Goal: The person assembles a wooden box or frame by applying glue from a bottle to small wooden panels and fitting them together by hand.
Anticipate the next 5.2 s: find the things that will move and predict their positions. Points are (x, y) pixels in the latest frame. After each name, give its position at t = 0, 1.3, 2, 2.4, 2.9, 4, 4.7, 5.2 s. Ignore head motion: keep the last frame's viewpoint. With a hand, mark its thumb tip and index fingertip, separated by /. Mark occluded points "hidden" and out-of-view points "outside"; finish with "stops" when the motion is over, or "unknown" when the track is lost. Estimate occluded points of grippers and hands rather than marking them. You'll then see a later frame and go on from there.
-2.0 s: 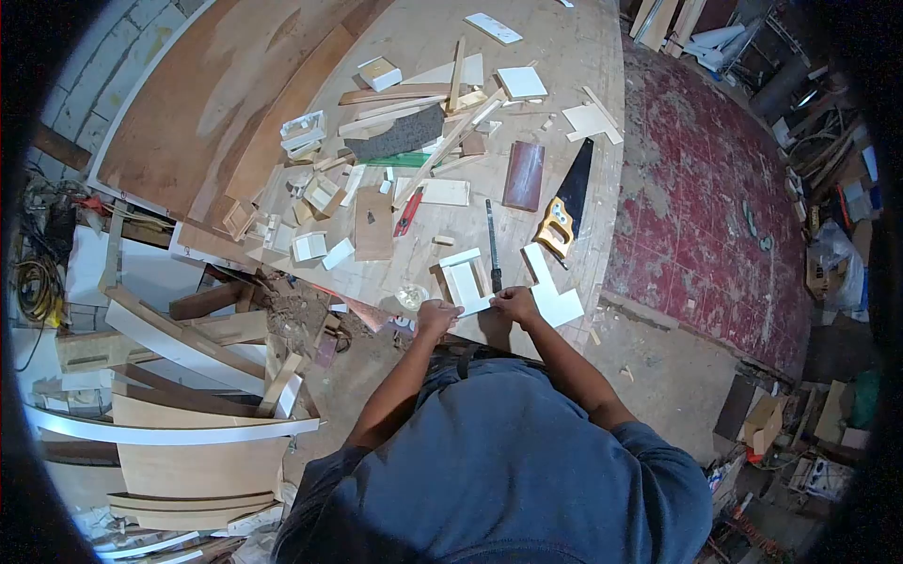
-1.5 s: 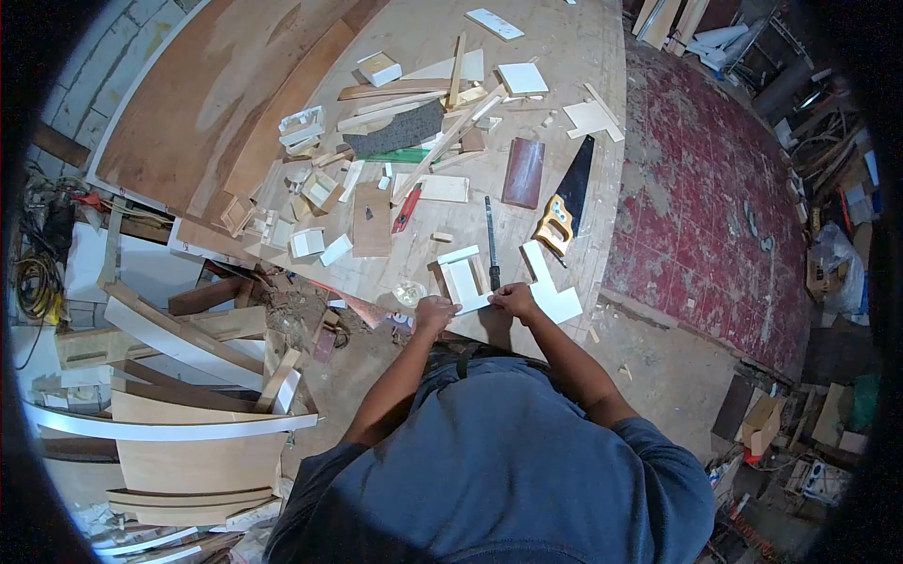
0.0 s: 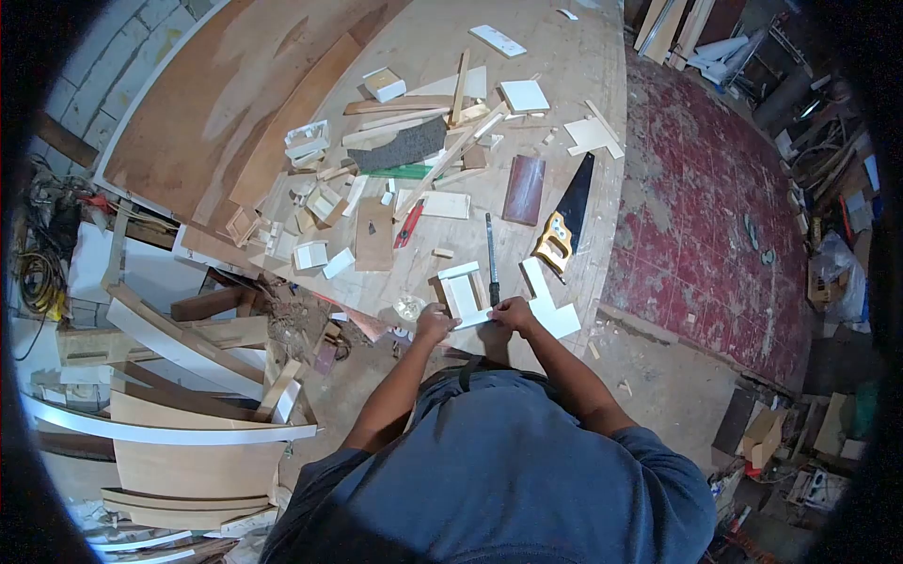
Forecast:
small white wooden box frame: (464, 295) (467, 273) (464, 250) (466, 243) (461, 239) stops
left hand: (461, 321)/(446, 310) (469, 284)/(475, 280) (465, 266)/(472, 261) (466, 263)/(474, 255) (466, 265)/(471, 253) (462, 258)/(463, 248) (468, 255)/(459, 244) (477, 257)/(465, 247)
right hand: (488, 314)/(494, 315) (488, 256)/(495, 262) (498, 289)/(508, 260) (502, 285)/(510, 264) (502, 284)/(509, 263) (507, 304)/(515, 251) (519, 303)/(528, 254) (512, 294)/(506, 259)

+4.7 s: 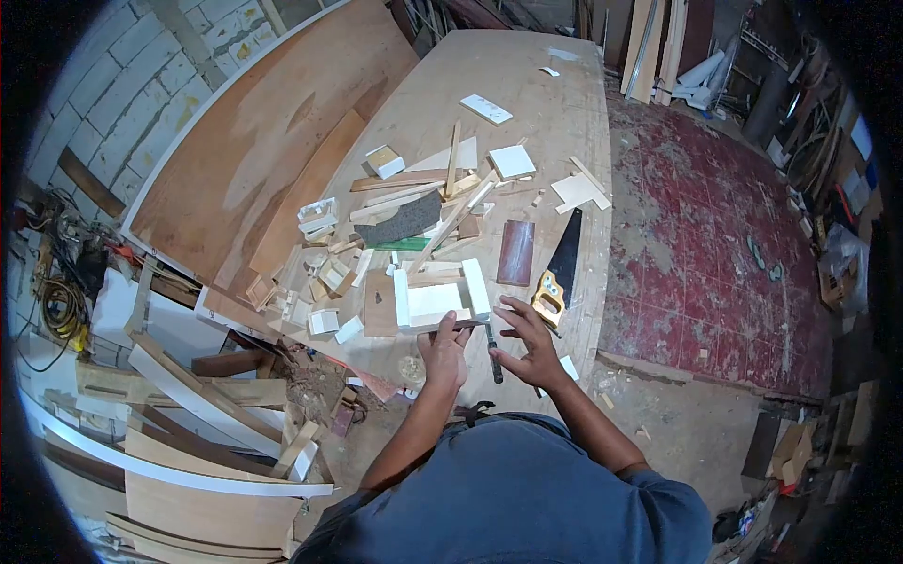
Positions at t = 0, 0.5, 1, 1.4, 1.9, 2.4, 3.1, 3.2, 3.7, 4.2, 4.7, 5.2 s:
small white wooden box frame: (440, 296) (440, 300) (431, 304) (429, 306) (429, 300) (439, 303) (441, 300) (441, 300) (443, 301) (431, 323) (434, 323) (447, 320)
left hand: (450, 315)/(443, 307) (457, 316)/(448, 309) (438, 316)/(442, 313) (438, 316)/(435, 312) (436, 320)/(437, 311) (437, 326)/(446, 308) (440, 323)/(450, 308) (440, 322)/(451, 307) (442, 324)/(452, 307) (424, 342)/(433, 318) (429, 345)/(425, 309) (434, 332)/(434, 310)
right hand: (492, 354)/(496, 309) (485, 347)/(476, 316) (479, 354)/(482, 300) (474, 356)/(475, 309) (511, 323)/(520, 282) (497, 316)/(496, 280) (499, 315)/(501, 276) (496, 316)/(499, 275) (499, 321)/(502, 283) (502, 347)/(501, 302) (501, 340)/(491, 302) (505, 349)/(492, 310)

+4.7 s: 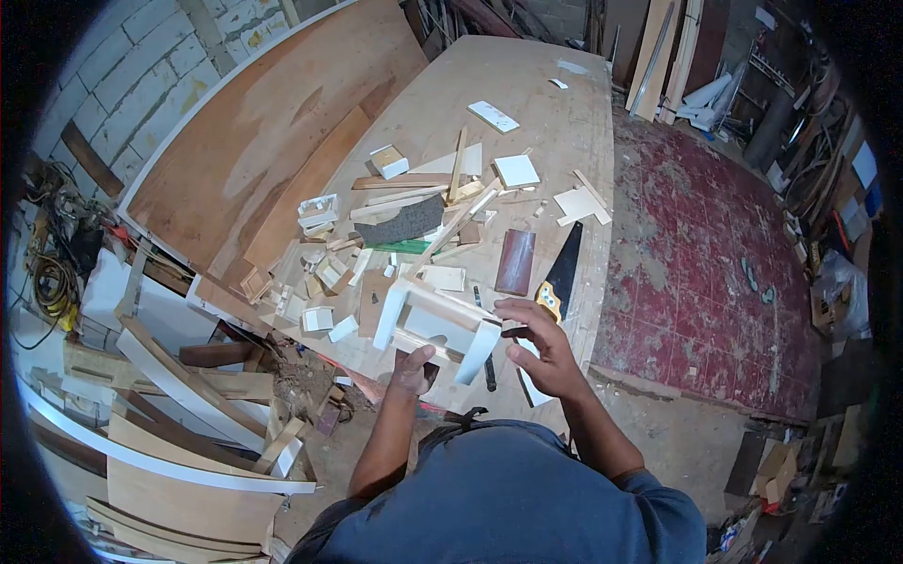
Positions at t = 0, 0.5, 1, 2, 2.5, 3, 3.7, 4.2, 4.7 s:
small white wooden box frame: (436, 329) (451, 327) (429, 316) (342, 349) (304, 389) (437, 360) (463, 375) (452, 341) (448, 337)
left hand: (430, 351)/(428, 314) (438, 337)/(437, 315) (424, 326)/(424, 318) (337, 359)/(334, 349) (295, 399)/(302, 395) (428, 369)/(427, 363) (458, 378)/(458, 378) (444, 338)/(443, 339) (395, 316)/(397, 310)
right hand: (509, 350)/(500, 311) (510, 359)/(499, 320) (498, 347)/(496, 306) (511, 334)/(507, 326) (474, 388)/(475, 372) (555, 392)/(563, 372) (523, 392)/(552, 356) (523, 392)/(552, 356) (522, 385)/(552, 358)

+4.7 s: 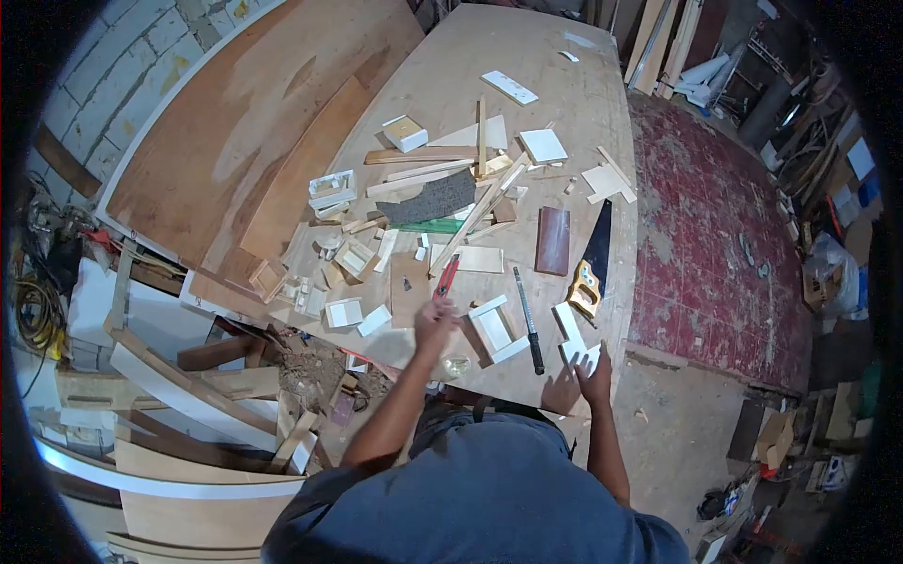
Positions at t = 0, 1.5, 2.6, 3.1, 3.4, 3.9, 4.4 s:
left hand: (452, 309)/(452, 301) (390, 296)/(396, 295) (409, 300)/(407, 294) (500, 333)/(503, 327) (545, 336)/(559, 326) (574, 327)/(587, 318) (596, 338)/(593, 314)
right hand: (576, 368)/(605, 340) (389, 322)/(407, 285) (461, 332)/(439, 304) (555, 347)/(519, 318) (607, 349)/(564, 325) (642, 340)/(599, 330) (600, 325)/(594, 320)

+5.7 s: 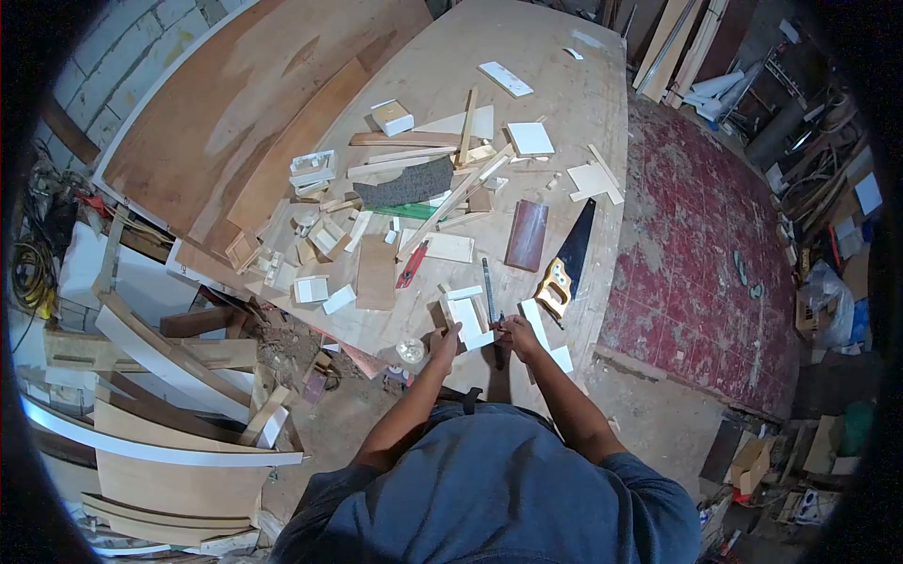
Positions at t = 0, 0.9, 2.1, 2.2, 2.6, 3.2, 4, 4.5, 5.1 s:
small white wooden box frame: (468, 317) (478, 306) (492, 304) (497, 306) (507, 316) (503, 312) (512, 319) (506, 316) (500, 312)
small thin wooden sliver: hidden (533, 328) (539, 336) (540, 336) (526, 342) (545, 345) (532, 341) stops
left hand: (458, 322)/(453, 326) (460, 321)/(455, 293) (470, 313)/(473, 286) (472, 314)/(475, 287) (485, 320)/(488, 299) (477, 317)/(482, 299) (491, 324)/(487, 299) (485, 323)/(481, 294) (474, 321)/(469, 289)
right hand: (501, 323)/(502, 322) (543, 337)/(542, 328) (559, 342)/(559, 332) (559, 343)/(560, 334) (551, 346)/(549, 338) (566, 349)/(564, 345) (556, 347)/(541, 336) (552, 354)/(538, 343) (558, 357)/(552, 350)

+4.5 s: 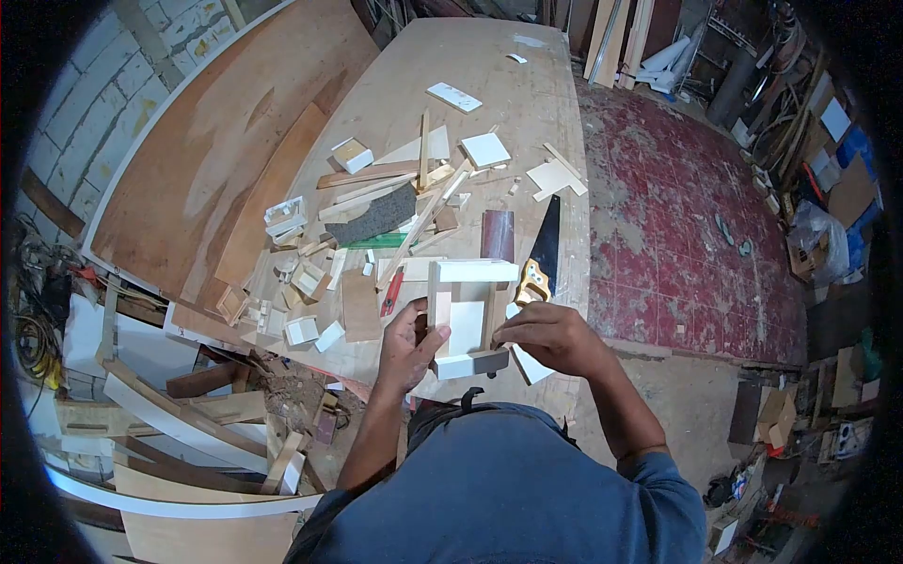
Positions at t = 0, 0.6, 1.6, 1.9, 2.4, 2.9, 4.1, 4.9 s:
small thin wooden sliver: (495, 347) (496, 341) (495, 323) (494, 325) (495, 328) (502, 322) (516, 317) (511, 331)
left hand: (448, 327)/(441, 302) (435, 326)/(429, 299) (443, 320)/(437, 298) (440, 319)/(437, 298) (441, 319)/(438, 298) (429, 315)/(435, 298) stops
right hand: (518, 346)/(499, 336) (522, 347)/(511, 339) (516, 323)/(504, 310) (513, 321)/(501, 311) (512, 325)/(506, 313) (522, 329)/(518, 325) (534, 321)/(535, 314) (533, 336)/(526, 328)

